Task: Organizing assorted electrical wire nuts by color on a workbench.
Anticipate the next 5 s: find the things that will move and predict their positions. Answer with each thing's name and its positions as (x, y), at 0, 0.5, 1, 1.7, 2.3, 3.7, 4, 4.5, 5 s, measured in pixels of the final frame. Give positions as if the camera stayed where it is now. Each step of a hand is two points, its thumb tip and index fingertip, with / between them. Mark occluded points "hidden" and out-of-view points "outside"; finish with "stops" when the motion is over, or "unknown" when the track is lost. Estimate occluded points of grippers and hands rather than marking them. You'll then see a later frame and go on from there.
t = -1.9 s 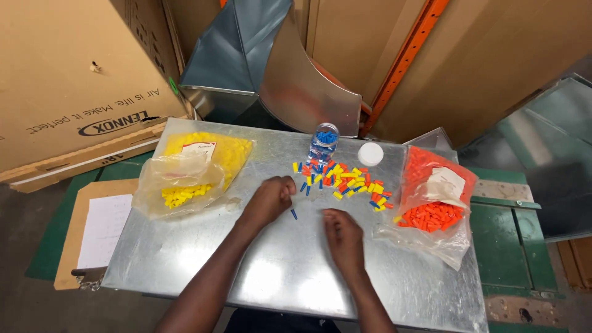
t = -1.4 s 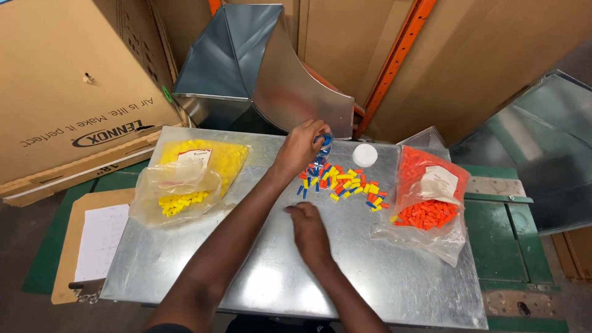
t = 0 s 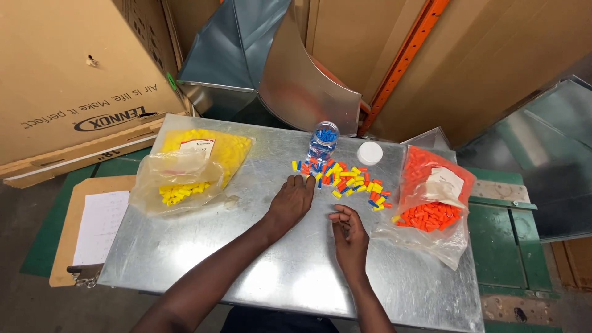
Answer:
handful of yellow wire nuts: hidden hidden hidden hidden hidden (372, 249) (351, 238) (259, 227) (207, 186)
left hand: (305, 189)/(309, 185) (331, 139)/(333, 123) (335, 188)/(345, 171) (325, 198)/(333, 190) (317, 205)/(317, 192) (365, 222)/(370, 216) (347, 243)/(359, 225) (215, 218)/(218, 213) (187, 212)/(184, 202)
right hand: (335, 219)/(336, 207) (334, 221)/(336, 207) (361, 202)/(360, 178) (360, 198)/(361, 187) (334, 212)/(332, 204) (383, 242)/(372, 232) (364, 230)/(356, 226) (260, 235)/(254, 215) (202, 193)/(204, 179)

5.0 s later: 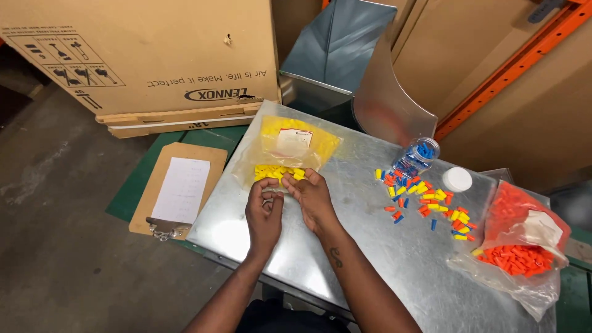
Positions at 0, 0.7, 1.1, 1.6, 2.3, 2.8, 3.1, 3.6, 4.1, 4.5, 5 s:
handful of blue wire nuts: hidden hidden hidden hidden hidden hidden (416, 248) (417, 247) (416, 257) (422, 260) (439, 262)
left hand: (277, 194)/(276, 184) (293, 192)/(295, 188) (364, 211)/(372, 204) (384, 193)/(382, 187) (390, 200)/(396, 195) (389, 199)/(396, 193) (383, 205)/(393, 189) (387, 207)/(390, 203) (421, 223)/(424, 209) (410, 206)/(414, 198) (436, 233)/(435, 226)
right hand: (291, 180)/(292, 166) (359, 204)/(356, 194) (392, 223)/(396, 212) (395, 228)/(394, 214) (419, 234)/(423, 226) (423, 248)/(424, 233) (423, 250)/(421, 235) (420, 255)/(435, 234) (431, 253)/(420, 240) (442, 255)/(428, 243) (461, 260)/(448, 245)

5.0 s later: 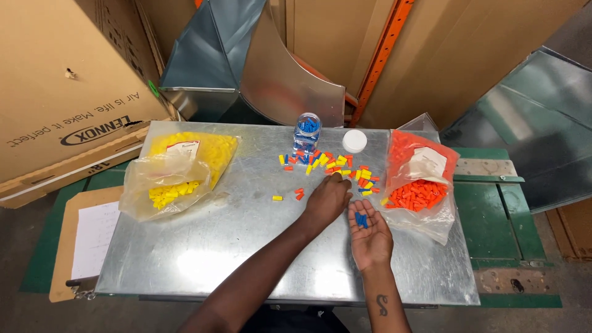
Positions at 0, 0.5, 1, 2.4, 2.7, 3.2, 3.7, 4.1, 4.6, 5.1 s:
handful of blue wire nuts: (362, 220) (359, 206) (339, 144) hidden hidden hidden hidden hidden hidden hidden
pinch of blue wire nuts: hidden hidden hidden (300, 158) (304, 161) (305, 167) (307, 166) (329, 126) hidden hidden
left hand: (349, 195)/(348, 190) (347, 196)/(345, 188) (293, 166)/(289, 155) (289, 165)/(291, 159) (289, 166)/(290, 164) (288, 170)/(285, 163) (303, 126)/(307, 120) (301, 117)/(306, 107) (292, 158)/(294, 155) (286, 153)/(285, 152)
right hand: (378, 212)/(366, 202) (373, 196)/(362, 188) (361, 130)/(343, 124) (311, 160)/(307, 157) (305, 166)/(305, 158) (308, 172)/(309, 166) (307, 170)/(305, 162) (325, 131)/(331, 120) (320, 124)/(316, 113) (324, 174)/(318, 170)

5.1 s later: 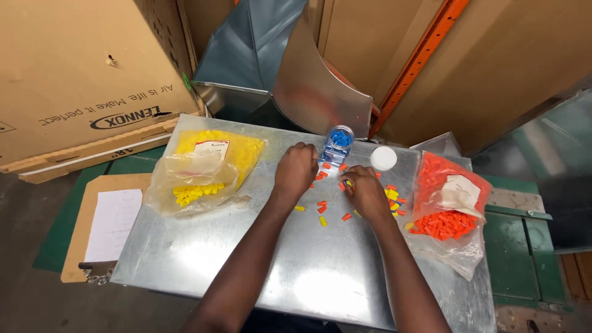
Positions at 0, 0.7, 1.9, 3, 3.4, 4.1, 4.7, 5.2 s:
left hand: (314, 164)/(313, 163) (338, 140)/(341, 129) (327, 216)/(334, 202) (337, 230)/(342, 216) (329, 226)/(341, 220) (326, 222)/(333, 220) (326, 207)/(332, 203) (398, 239)/(412, 219)
right hand: (349, 189)/(342, 183) (357, 172)/(360, 158) (361, 217)/(353, 207) (433, 234)/(444, 221) (422, 247)/(421, 241) (367, 243)/(364, 234) (362, 238)/(360, 228) (415, 245)/(403, 233)

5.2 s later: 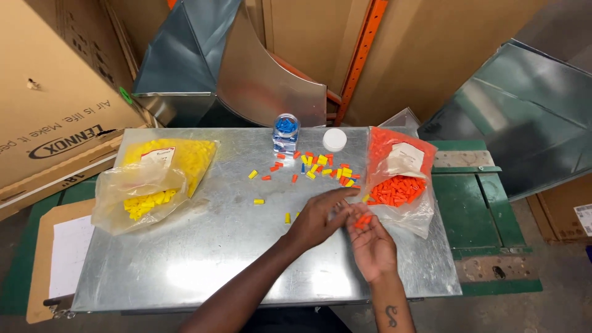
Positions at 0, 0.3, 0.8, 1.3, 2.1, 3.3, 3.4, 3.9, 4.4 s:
handful of orange wire nuts: (363, 221) (397, 193) hidden hidden hidden hidden hidden hidden hidden
orange wire nut: (339, 196) (340, 197) (354, 203) hidden hidden hidden hidden hidden hidden
orange wire nut: hidden hidden hidden hidden hidden (345, 183) (364, 201) hidden hidden
left hand: (349, 210)/(359, 189) (337, 203)/(344, 195) (353, 209)/(357, 199) (342, 184)/(350, 179) (343, 204)/(350, 194) (343, 186)/(346, 177) (360, 202)/(363, 192) (335, 175)/(342, 170) (329, 173)/(335, 170)
right hand: (374, 215)/(363, 207) (429, 190)/(407, 184) (377, 211)/(371, 197) (399, 203)/(406, 187) (395, 206)/(395, 191) (380, 208)/(382, 191) (370, 209)/(373, 194) (400, 198)/(420, 180) (398, 209)/(410, 196)

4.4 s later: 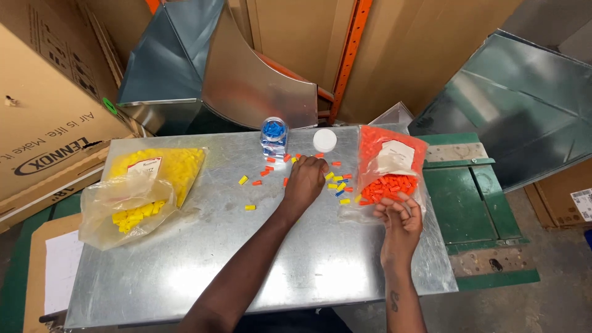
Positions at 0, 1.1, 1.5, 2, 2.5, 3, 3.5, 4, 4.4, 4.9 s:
plastic bag of yellow wire nuts: (142, 192) (142, 192) (142, 192) (142, 192) (142, 192) (142, 192) (142, 192) (142, 192) (142, 188) (116, 181)
yellow wire nut: (250, 207) (250, 207) (250, 207) (243, 220) (194, 251) (103, 260) hidden hidden hidden hidden
pinch of yellow wire nuts: hidden hidden hidden hidden (292, 182) (288, 194) (169, 208) (147, 207) hidden hidden
left hand: (319, 174)/(325, 171) (287, 228)/(284, 210) (260, 216)/(262, 210) (255, 219)/(258, 215) (227, 243)/(227, 236) (164, 246)/(159, 238) (135, 212)/(135, 202) (148, 225)/(141, 217) (143, 228)/(144, 223) (97, 208)/(97, 205)
right hand: (390, 208)/(401, 194) (302, 229)/(299, 206) (306, 193)/(300, 184) (303, 184)/(294, 173) (302, 182)/(292, 176) (287, 197)/(285, 189) (164, 215)/(166, 205) (154, 213)/(148, 200) (168, 227)/(154, 214) (151, 189)/(142, 188)

